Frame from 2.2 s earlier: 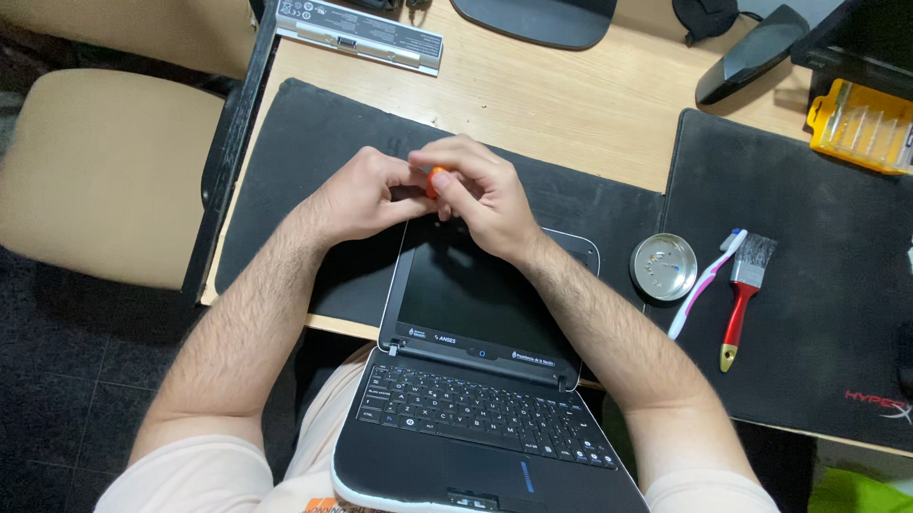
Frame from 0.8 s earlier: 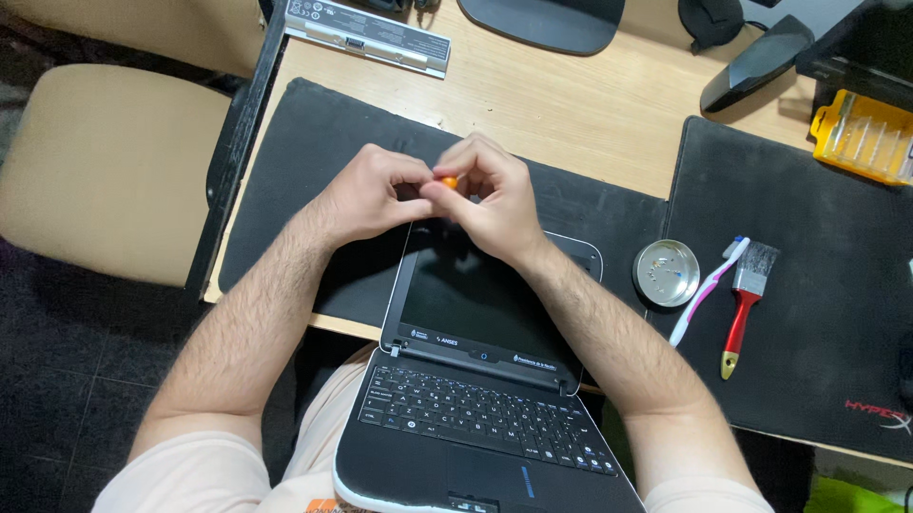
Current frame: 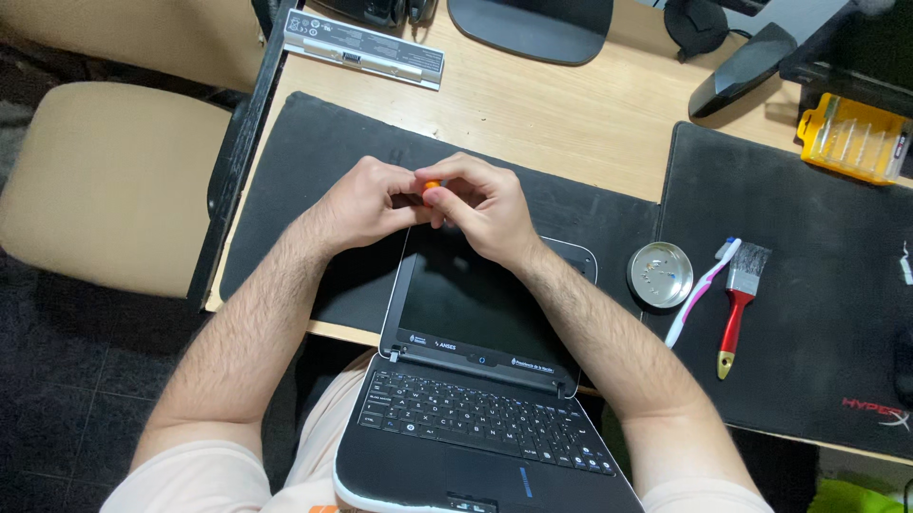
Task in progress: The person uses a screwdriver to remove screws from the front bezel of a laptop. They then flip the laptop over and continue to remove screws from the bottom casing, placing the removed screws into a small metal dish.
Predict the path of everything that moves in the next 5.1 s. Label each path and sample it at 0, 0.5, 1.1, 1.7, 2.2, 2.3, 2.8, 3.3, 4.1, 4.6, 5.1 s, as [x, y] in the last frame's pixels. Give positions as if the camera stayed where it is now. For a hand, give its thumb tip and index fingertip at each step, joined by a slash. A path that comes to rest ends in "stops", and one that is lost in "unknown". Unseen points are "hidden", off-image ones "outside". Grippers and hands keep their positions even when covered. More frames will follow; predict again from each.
orange-red screwdriver: [432, 190] [433, 192] [468, 192] [576, 194] [598, 198] [608, 200] [619, 214] [616, 218] [616, 227] stops
tiny silver screw: hidden hidden hidden [511, 187] [531, 206] [534, 211] [548, 219] [549, 220] [550, 222] stops
left hand: [443, 218]/[434, 214] [442, 221]/[435, 217] [442, 231]/[449, 204] [488, 205]/[489, 193] [522, 209]/[529, 203] [527, 213]/[535, 204] [541, 226]/[549, 199] [542, 227]/[546, 203] [543, 230]/[548, 208] [542, 236]/[552, 212] [542, 231]/[551, 228]
right hand: [427, 191]/[417, 172] [426, 197]/[421, 176] [457, 199]/[452, 168] [563, 196]/[574, 184] [588, 193]/[599, 183] [600, 195]/[610, 185] [616, 211]/[633, 200] [604, 218]/[627, 203] [593, 229]/[630, 215] stops

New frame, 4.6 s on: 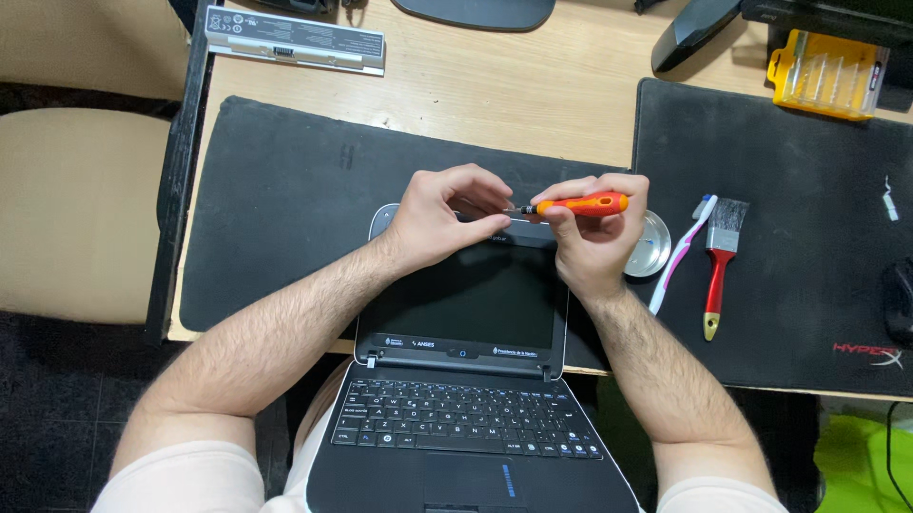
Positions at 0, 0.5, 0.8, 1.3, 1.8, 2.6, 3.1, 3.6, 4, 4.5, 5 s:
orange-red screwdriver: [575, 207] [576, 208] [577, 210] [572, 216] [623, 259] [591, 359] [588, 363] [562, 363] [564, 367] [562, 374] [559, 374]
tiny silver screw: [508, 211] [511, 216] [510, 216] [510, 218] [549, 267] [542, 361] [545, 361] hidden hidden hidden hidden
left hand: [507, 222]/[513, 196] [505, 218]/[515, 213] [506, 220]/[513, 213] [505, 223]/[512, 215] [510, 256]/[512, 247] [512, 365]/[519, 361] [513, 365]/[524, 363] [510, 365]/[529, 363] [519, 364]/[531, 367] stops
right hand: [549, 206]/[591, 188] [550, 212]/[591, 191] [553, 214]/[591, 191] [539, 221]/[584, 197] [607, 270]/[636, 241] [574, 367]/[591, 347] [560, 368]/[581, 348] [563, 369]/[563, 360] [551, 376]/[612, 394] [561, 395]/[588, 375] [553, 388]/[596, 388]

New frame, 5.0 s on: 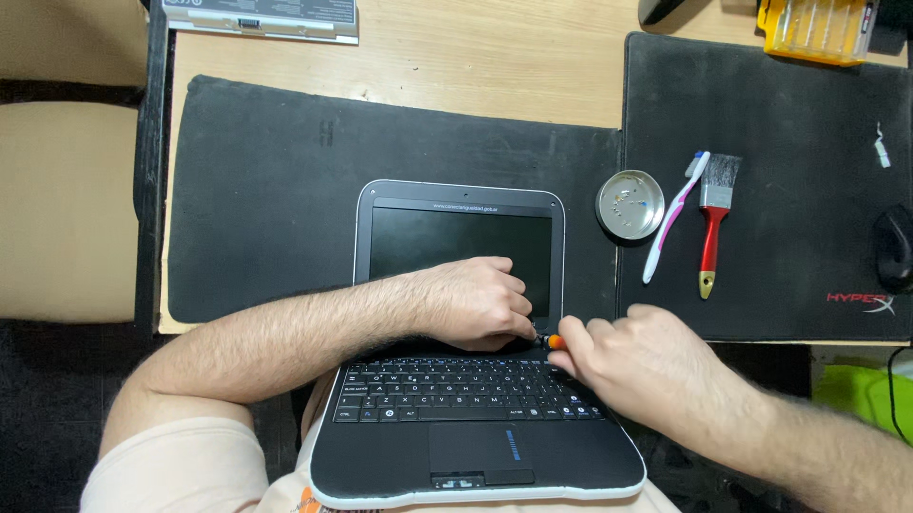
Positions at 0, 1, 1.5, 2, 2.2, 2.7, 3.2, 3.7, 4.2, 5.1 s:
orange-red screwdriver: [556, 342] [554, 336] [556, 337] [556, 335] [553, 338] [552, 337] [542, 332] hidden hidden [539, 230]
left hand: [515, 339]/[528, 338] [506, 340]/[501, 325] [508, 338]/[502, 326] [507, 341]/[509, 327] [506, 340]/[512, 327] [507, 231]/[516, 199] [513, 328]/[514, 192] [514, 327]/[513, 193] [515, 321]/[515, 201] [508, 241]/[497, 231]
right hand: [551, 357]/[594, 354] [575, 356]/[589, 345] [558, 355]/[596, 358] [548, 350]/[596, 359] [594, 345]/[588, 356] [594, 343]/[591, 357] [578, 351]/[577, 362] [588, 344]/[582, 359] [568, 344]/[571, 347] [530, 239]/[531, 213]

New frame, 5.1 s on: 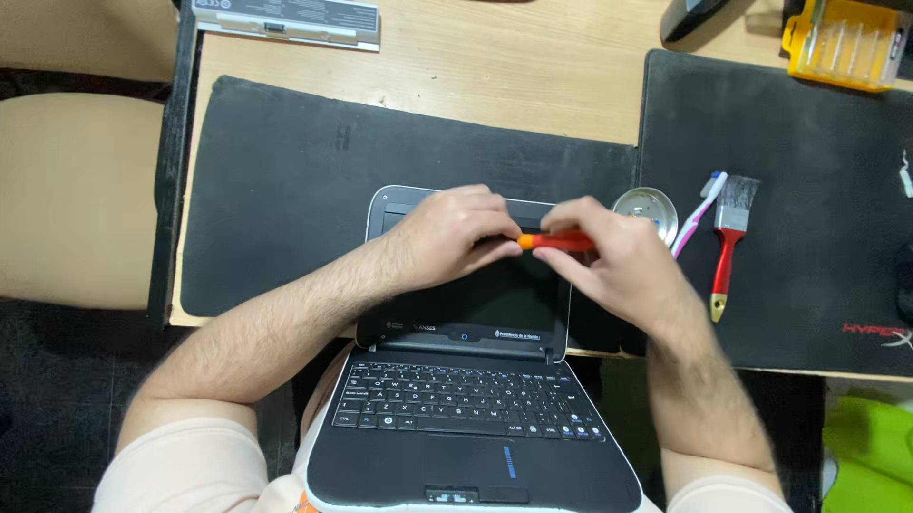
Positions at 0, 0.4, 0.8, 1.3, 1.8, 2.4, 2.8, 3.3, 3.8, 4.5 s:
black and white laptop: [465, 351] [465, 351] [465, 351] [467, 349] [470, 350] [469, 348] [474, 357] [484, 419] [493, 373] [516, 332]
orange-red screwdriver: [553, 242] [358, 156] [359, 176] [359, 176] [372, 178] [279, 172] stops
left hand: [521, 251]/[510, 240] [350, 190]/[338, 196] [356, 230]/[340, 230] [368, 255]/[370, 224] [361, 200]/[351, 187] [315, 205]/[305, 191] [353, 273]/[389, 228] [352, 450]/[377, 366] [354, 399]/[388, 343] [389, 353]/[407, 293]
right hand: [544, 250]/[546, 224] [552, 259]/[569, 228] [567, 279]/[581, 253] [588, 284]/[612, 237] [579, 269]/[576, 238] [571, 267]/[563, 236] [598, 293]/[595, 253] [603, 418]/[605, 377] [634, 399]/[619, 349] [661, 362]/[635, 311]

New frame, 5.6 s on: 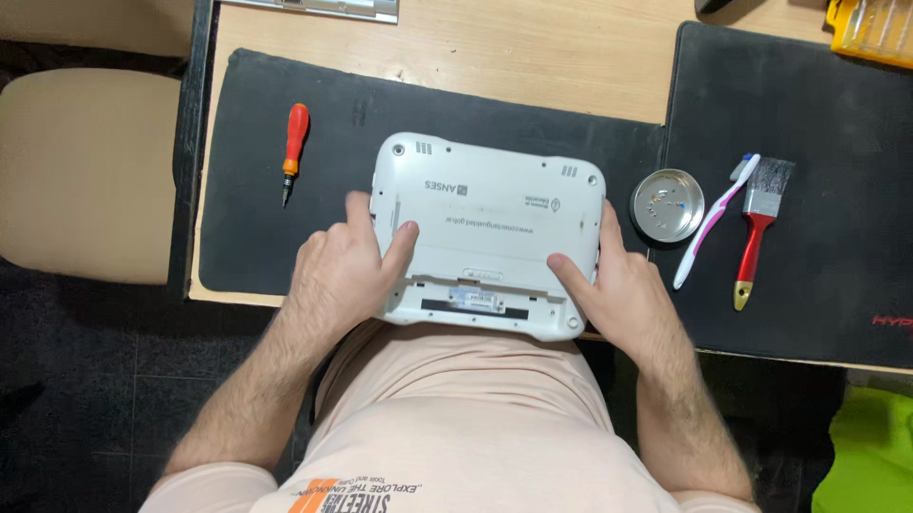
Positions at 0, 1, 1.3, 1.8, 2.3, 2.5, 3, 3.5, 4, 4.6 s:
orange-red screwdriver: [294, 150] [294, 150] [294, 150] [380, 138] [592, 152] [573, 161] [573, 166] [551, 175] [528, 189] [522, 196]
small round metal dish: [668, 205] [622, 208] [506, 226] [501, 222] stops
left hand: [410, 227]/[367, 217] [471, 324]/[425, 217] [365, 205]/[337, 173] [371, 164]/[362, 162] [465, 147]/[473, 154] [469, 185]/[467, 187] [491, 264]/[491, 177] [488, 268]/[501, 163] [489, 270]/[501, 169] [490, 268]/[501, 171]
right hand: [548, 250]/[600, 198] [588, 242]/[626, 168] [490, 262]/[488, 184] [531, 183]/[527, 133] [597, 153]/[590, 143] [556, 170]/[571, 146] [558, 168]/[578, 149] [533, 181]/[560, 154] [509, 203]/[531, 176] [507, 207]/[527, 180]

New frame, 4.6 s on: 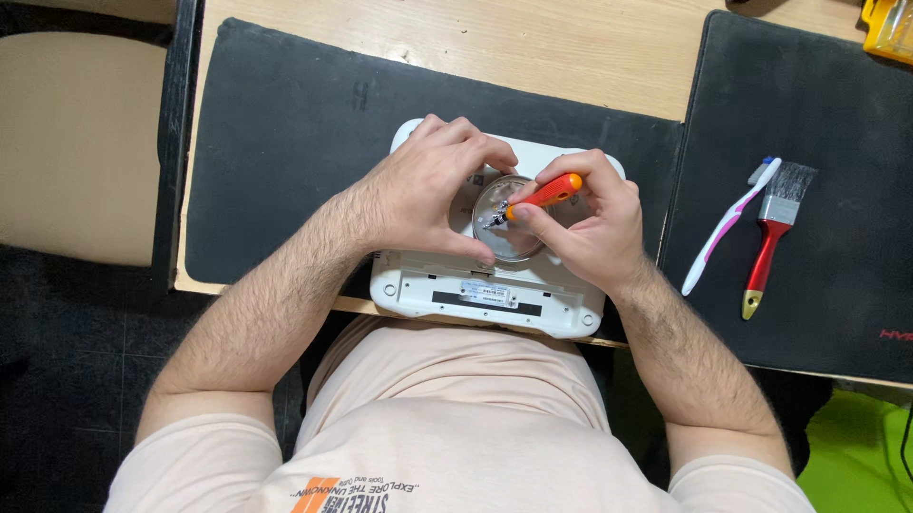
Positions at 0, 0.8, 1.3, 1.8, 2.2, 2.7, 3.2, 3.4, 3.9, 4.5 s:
orange-red screwdriver: [539, 198] [575, 184] [575, 193] [565, 203] [565, 207] [631, 286] [589, 337] [585, 336] [577, 338] [575, 345]
left hand: [496, 268]/[513, 166] [504, 221]/[495, 212] [507, 219]/[490, 210] [504, 220]/[488, 211] [503, 222]/[488, 211] [505, 277]/[483, 275] [508, 337]/[500, 336] stops
right hand: [518, 204]/[542, 177] [547, 188]/[581, 159] [545, 199]/[578, 168] [531, 210]/[563, 178] [532, 214]/[562, 182] [602, 297]/[633, 264] [559, 334]/[585, 311] [553, 337]/[580, 315] [549, 342]/[570, 321] [540, 348]/[565, 336]

